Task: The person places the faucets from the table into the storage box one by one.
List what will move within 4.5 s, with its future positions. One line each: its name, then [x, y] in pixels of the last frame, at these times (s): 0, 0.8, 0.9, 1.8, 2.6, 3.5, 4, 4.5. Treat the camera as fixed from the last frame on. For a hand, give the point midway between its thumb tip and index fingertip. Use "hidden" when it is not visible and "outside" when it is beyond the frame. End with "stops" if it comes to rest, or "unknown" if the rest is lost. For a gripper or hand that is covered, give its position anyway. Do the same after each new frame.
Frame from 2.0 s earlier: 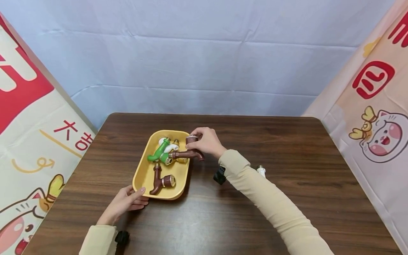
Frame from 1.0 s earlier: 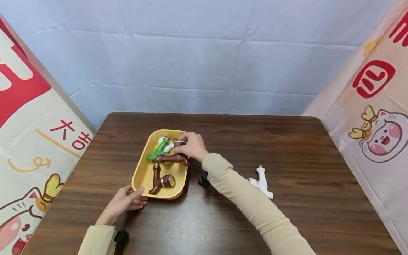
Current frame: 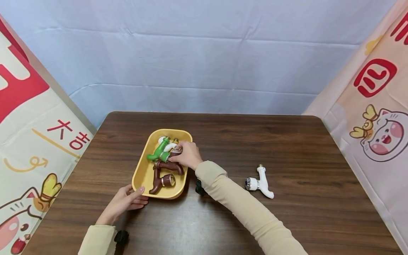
right hand: [177, 154] [182, 150] [182, 150] [190, 153] [201, 158] [215, 161] [221, 161] [229, 161]

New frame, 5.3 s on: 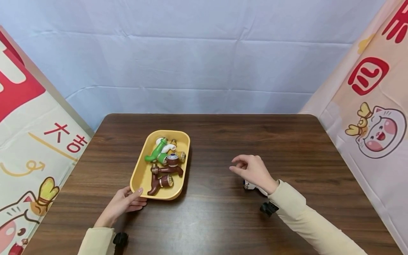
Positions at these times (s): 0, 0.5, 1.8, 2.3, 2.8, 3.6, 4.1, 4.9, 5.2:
white faucet with blue-dotted knob: [256, 186] [256, 186] [257, 182] [257, 182] [257, 181] [253, 176] [252, 172] [248, 166] [245, 163]
right hand: [235, 166] [243, 171] [252, 183] [251, 183] [251, 180] [249, 172] [249, 167] [247, 160] [243, 157]

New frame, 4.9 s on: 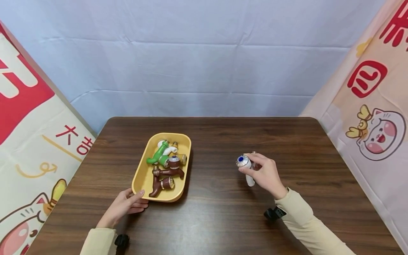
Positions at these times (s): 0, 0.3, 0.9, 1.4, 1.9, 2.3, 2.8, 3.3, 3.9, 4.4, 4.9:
white faucet with blue-dotted knob: [248, 168] [245, 165] [238, 160] [232, 156] [225, 153] [219, 151] [212, 149] [204, 150] [192, 147] [186, 145] [181, 143]
right hand: [247, 162] [243, 159] [236, 154] [231, 151] [224, 148] [217, 145] [211, 143] [202, 143] [190, 141] [185, 139] [180, 137]

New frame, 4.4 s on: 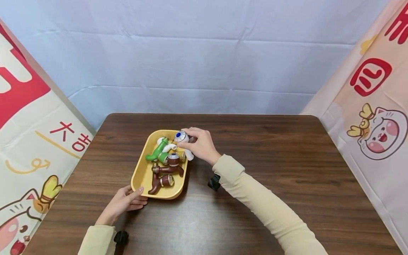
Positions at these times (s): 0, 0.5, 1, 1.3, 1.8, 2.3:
white faucet with blue-dotted knob: [186, 143] [181, 141] [179, 141] [179, 142] [178, 144] [177, 148]
right hand: [184, 137] [180, 135] [178, 136] [179, 137] [178, 139] [176, 144]

